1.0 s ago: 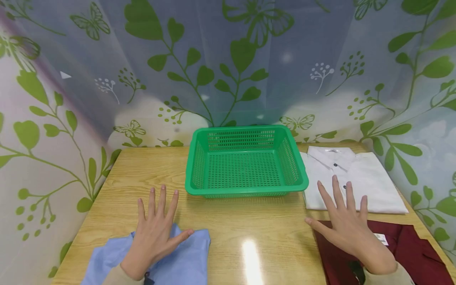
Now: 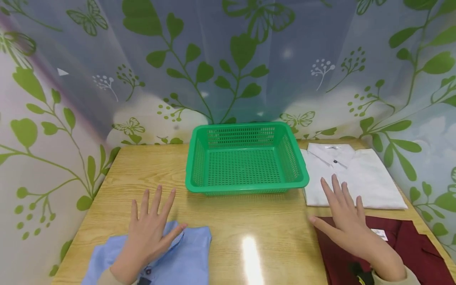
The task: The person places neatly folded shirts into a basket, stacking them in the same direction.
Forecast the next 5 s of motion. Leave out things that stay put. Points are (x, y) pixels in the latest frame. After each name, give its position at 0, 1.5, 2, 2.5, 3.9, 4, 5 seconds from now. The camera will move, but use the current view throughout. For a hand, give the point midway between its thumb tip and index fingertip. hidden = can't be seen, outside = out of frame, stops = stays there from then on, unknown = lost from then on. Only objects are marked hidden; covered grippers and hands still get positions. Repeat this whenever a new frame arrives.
light blue folded shirt: (153, 264) (153, 264) (158, 266) (161, 267) (238, 259) (238, 258) (249, 189)
right hand: (311, 194) (229, 238) (225, 241) (230, 242) (279, 230) (279, 230) (288, 160)

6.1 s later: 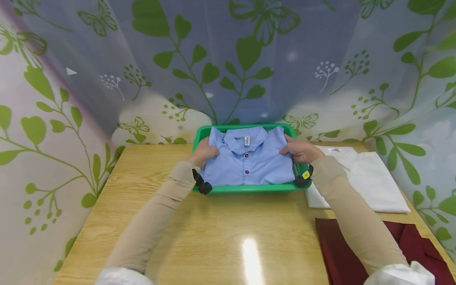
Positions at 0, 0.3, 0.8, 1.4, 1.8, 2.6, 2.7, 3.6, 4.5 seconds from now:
left hand: (216, 145) (216, 148) (212, 143) (223, 144) (221, 146) (224, 162) (224, 160) (247, 145) (307, 214)
right hand: (278, 144) (277, 145) (279, 141) (272, 134) (271, 141) (272, 155) (272, 153) (306, 141) unknown

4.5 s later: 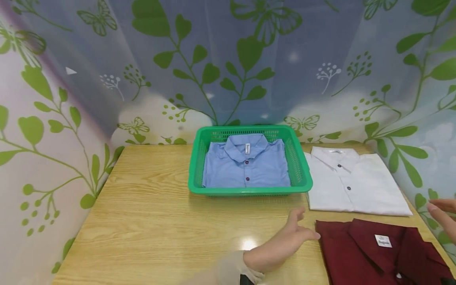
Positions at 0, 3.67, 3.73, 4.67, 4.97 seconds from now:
maroon folded shirt: (387, 259) (285, 263) (282, 262) (267, 257) (267, 243)
left hand: (308, 216) (245, 236) (242, 235) (223, 222) (220, 207)

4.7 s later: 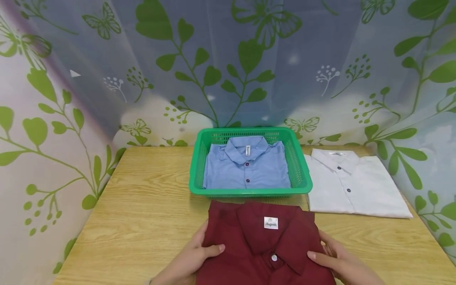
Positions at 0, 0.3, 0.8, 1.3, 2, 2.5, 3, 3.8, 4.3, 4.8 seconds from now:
maroon folded shirt: (266, 257) (267, 242) (264, 206) (260, 165) (251, 161) (250, 163) stops
left hand: (224, 223) (221, 208) (215, 173) (218, 145) (215, 142) (214, 148) (212, 147) (209, 151) (215, 143) (230, 145)
right hand: (306, 233) (303, 213) (296, 176) (289, 143) (280, 142) (281, 147) (279, 143) (277, 139) (278, 133) (262, 141)

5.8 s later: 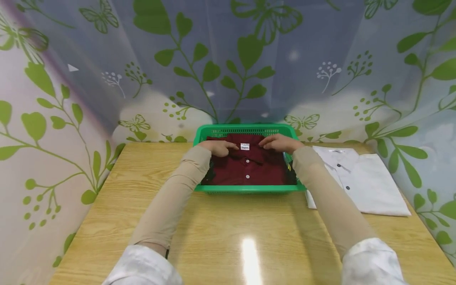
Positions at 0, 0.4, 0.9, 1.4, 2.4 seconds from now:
left hand: (232, 149) (232, 151) (240, 140) (259, 131) (325, 158)
right hand: (261, 145) (260, 146) (262, 138) (281, 129) (348, 145)

